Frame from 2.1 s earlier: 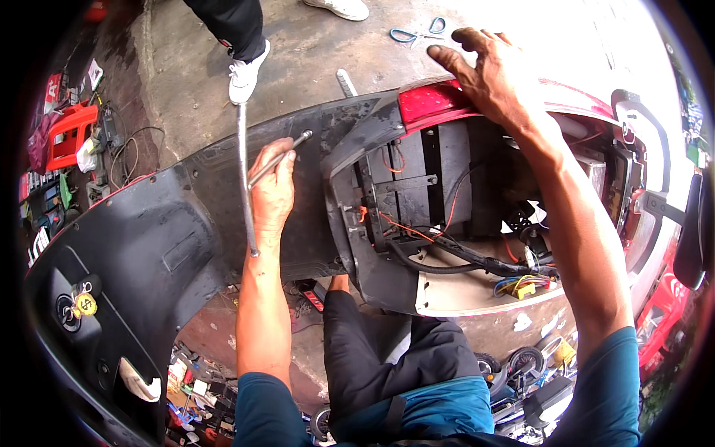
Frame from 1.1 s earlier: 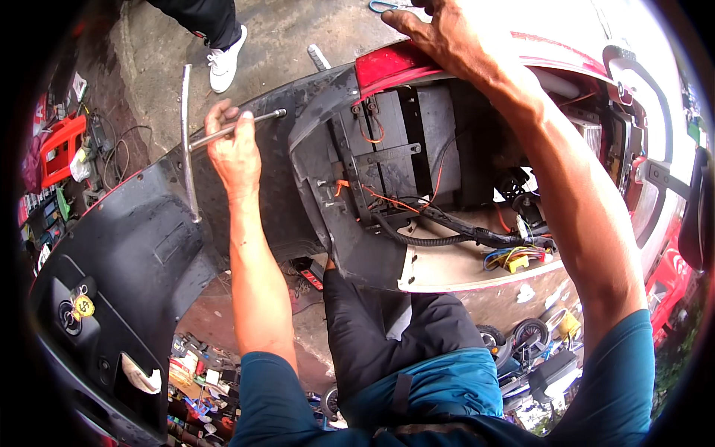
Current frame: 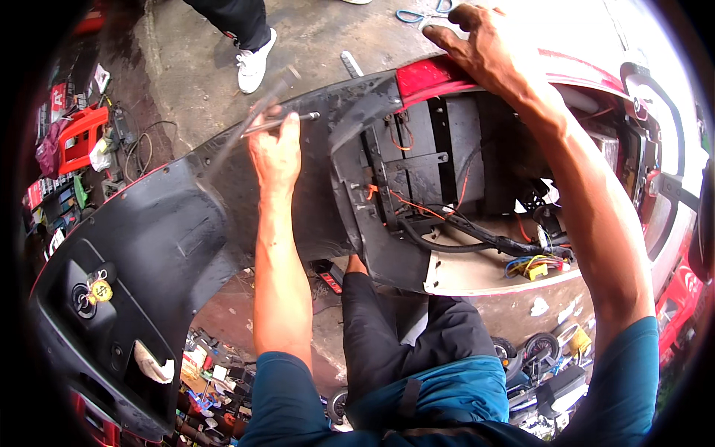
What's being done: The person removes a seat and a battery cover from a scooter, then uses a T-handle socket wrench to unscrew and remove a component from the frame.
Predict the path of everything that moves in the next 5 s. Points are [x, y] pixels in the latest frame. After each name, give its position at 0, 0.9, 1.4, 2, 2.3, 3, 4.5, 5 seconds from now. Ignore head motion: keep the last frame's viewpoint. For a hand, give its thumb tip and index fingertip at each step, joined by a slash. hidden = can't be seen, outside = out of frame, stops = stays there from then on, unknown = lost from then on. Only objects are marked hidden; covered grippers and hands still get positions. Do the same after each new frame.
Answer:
metal T-handle socket wrench: [266, 126] [271, 130] [256, 138] [229, 235] [244, 256] [238, 255] [164, 205] [179, 191]
left hand: [291, 111]/[278, 108] [294, 109]/[281, 126] [275, 114]/[271, 139] [224, 220]/[230, 217] [255, 261]/[240, 244] [233, 292]/[239, 247] [160, 212]/[163, 202] [170, 203]/[175, 194]
right hand: [435, 31]/[462, 16] [435, 33]/[457, 18] [441, 30]/[460, 17] [314, 116]/[316, 108] [333, 114]/[333, 113] [320, 112]/[322, 111] [301, 101]/[311, 92] [301, 102]/[305, 96]

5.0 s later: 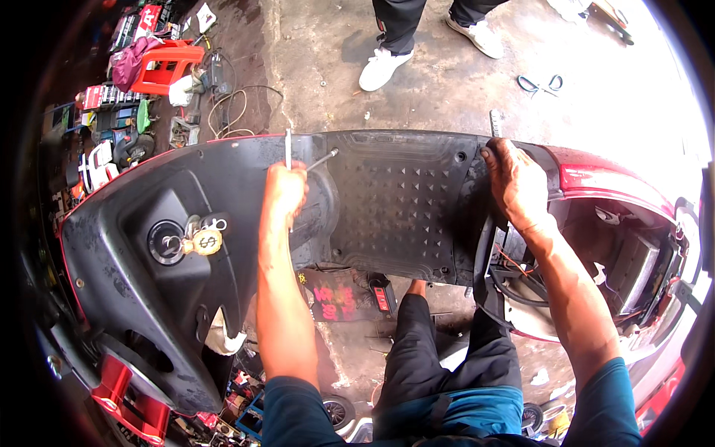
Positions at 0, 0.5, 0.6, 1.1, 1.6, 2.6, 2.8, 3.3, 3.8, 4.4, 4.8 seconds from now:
metal T-handle socket wrench: [306, 170] [292, 158] [291, 152] [291, 153] [290, 148] [286, 160] [299, 160] [288, 167] [288, 162] [288, 171] [283, 173]
left hand: [293, 177]/[298, 170] [287, 141]/[294, 138] [281, 137]/[286, 134] [265, 134]/[285, 122] [277, 134]/[268, 135] [248, 162]/[281, 155] [285, 162]/[279, 150] [286, 156]/[280, 162] [295, 153]/[289, 153] [300, 159]/[295, 153] [296, 161]/[292, 160]
right hand: [487, 154]/[493, 152] [488, 154]/[493, 149] [488, 153]/[493, 148] [504, 158]/[499, 133] [501, 156]/[495, 133] [301, 151]/[292, 157] [299, 149]/[298, 160] [302, 148]/[293, 160] [308, 143]/[300, 158] [304, 151]/[297, 167] [301, 150]/[295, 166]

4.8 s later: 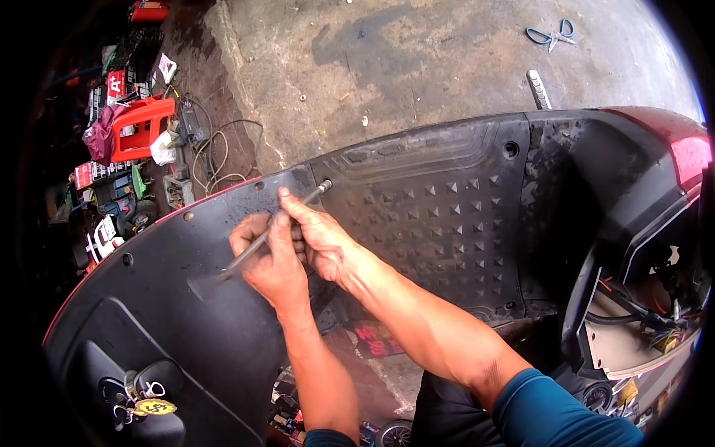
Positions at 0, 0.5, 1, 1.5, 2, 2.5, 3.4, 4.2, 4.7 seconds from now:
metal T-handle socket wrench: [259, 241] [262, 246] [351, 332] [362, 377] [365, 274] [404, 372] [439, 309] stops
left hand: [274, 218]/[269, 217] [266, 220]/[267, 226] [346, 335]/[341, 334] [366, 363]/[364, 361] [390, 274]/[399, 277] [417, 369]/[418, 371] [418, 329]/[414, 324] [513, 150]/[490, 109] [487, 235]/[469, 226]
right hand: [285, 195]/[282, 218] [336, 190]/[338, 179] [329, 184]/[331, 179] [389, 199]/[385, 213] [469, 278]/[458, 289] [470, 331]/[466, 332] [474, 392]/[473, 381] [674, 133]/[676, 110] [670, 117]/[669, 100]

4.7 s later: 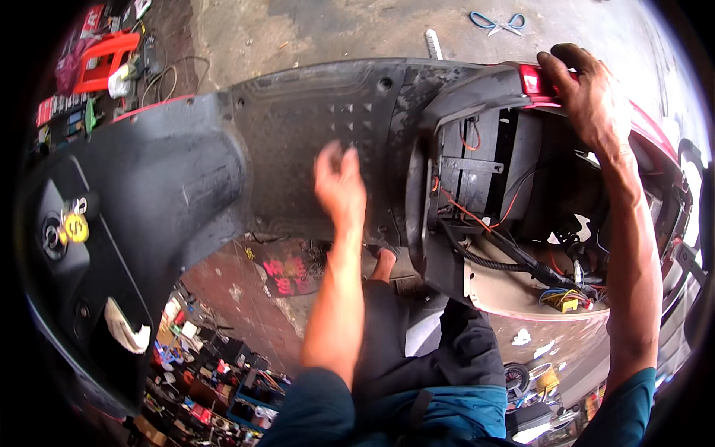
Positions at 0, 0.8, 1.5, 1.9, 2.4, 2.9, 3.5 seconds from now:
left hand: [358, 155]/[345, 147] [357, 236]/[372, 229] [379, 277]/[379, 272] [402, 350]/[402, 348] [428, 348]/[427, 355] [400, 351]/[405, 365] [405, 356]/[397, 364]
right hand: [550, 57]/[564, 54] [541, 52]/[551, 41] [542, 33]/[551, 31] [450, 261]/[454, 221] [436, 292]/[439, 276] [501, 263]/[511, 248] [519, 245]/[523, 239]

